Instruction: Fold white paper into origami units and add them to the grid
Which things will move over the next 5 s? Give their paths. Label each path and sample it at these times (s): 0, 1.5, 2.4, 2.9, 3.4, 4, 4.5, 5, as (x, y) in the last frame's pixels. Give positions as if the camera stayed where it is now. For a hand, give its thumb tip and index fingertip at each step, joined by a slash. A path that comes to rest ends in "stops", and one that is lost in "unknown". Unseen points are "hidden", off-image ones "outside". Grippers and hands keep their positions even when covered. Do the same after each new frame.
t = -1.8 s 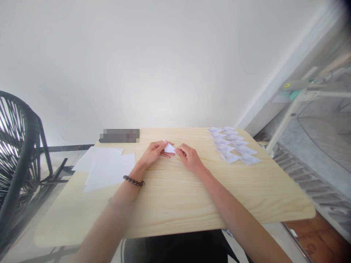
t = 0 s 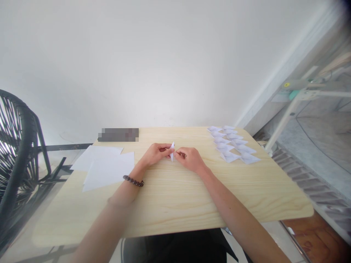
left hand: (173, 151)/(176, 149) (172, 150)/(167, 155) (173, 150)/(168, 156) (173, 150)/(167, 155) (173, 150)/(172, 146) (171, 144)/(174, 148) (173, 149)/(173, 147) (174, 152)/(173, 149)
right hand: (177, 154)/(177, 159) (179, 151)/(180, 156) (177, 152)/(179, 156) (177, 150)/(180, 155) (178, 149)/(176, 145) (178, 149)/(172, 146) (179, 150)/(176, 146) (178, 149)/(177, 148)

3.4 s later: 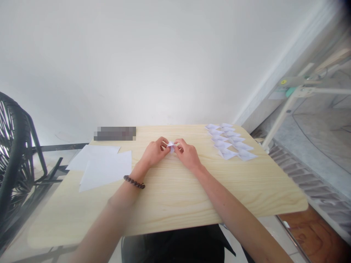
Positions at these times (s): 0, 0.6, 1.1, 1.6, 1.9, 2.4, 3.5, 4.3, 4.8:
left hand: (170, 148)/(170, 145) (168, 142)/(171, 146) (170, 147)/(170, 145) (171, 150)/(171, 147) (169, 146)/(171, 145) (172, 149)/(172, 146) (173, 148)/(174, 151) (172, 145)/(172, 147) (176, 153)/(174, 152)

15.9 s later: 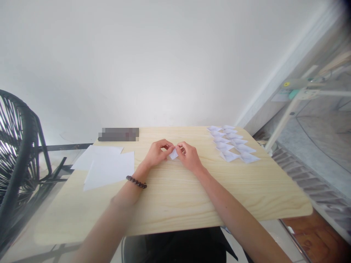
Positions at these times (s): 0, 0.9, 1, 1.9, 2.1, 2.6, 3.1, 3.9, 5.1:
folded white paper origami: (173, 154) (174, 153) (174, 153) (175, 149) (175, 144) (174, 143) (174, 145) (175, 146) (170, 154)
left hand: (175, 148)/(175, 150) (174, 153)/(174, 153) (174, 153)/(174, 153) (173, 146)/(173, 145) (167, 141)/(169, 140) (166, 141)/(168, 140) (174, 151)/(175, 147) (173, 149)/(174, 145) (167, 156)/(171, 153)
right hand: (177, 148)/(176, 149) (177, 152)/(175, 151) (178, 152)/(175, 151) (181, 145)/(178, 145) (185, 143)/(182, 141) (187, 142)/(184, 141) (184, 143)/(183, 142) (179, 146)/(181, 145) (174, 154)/(173, 154)

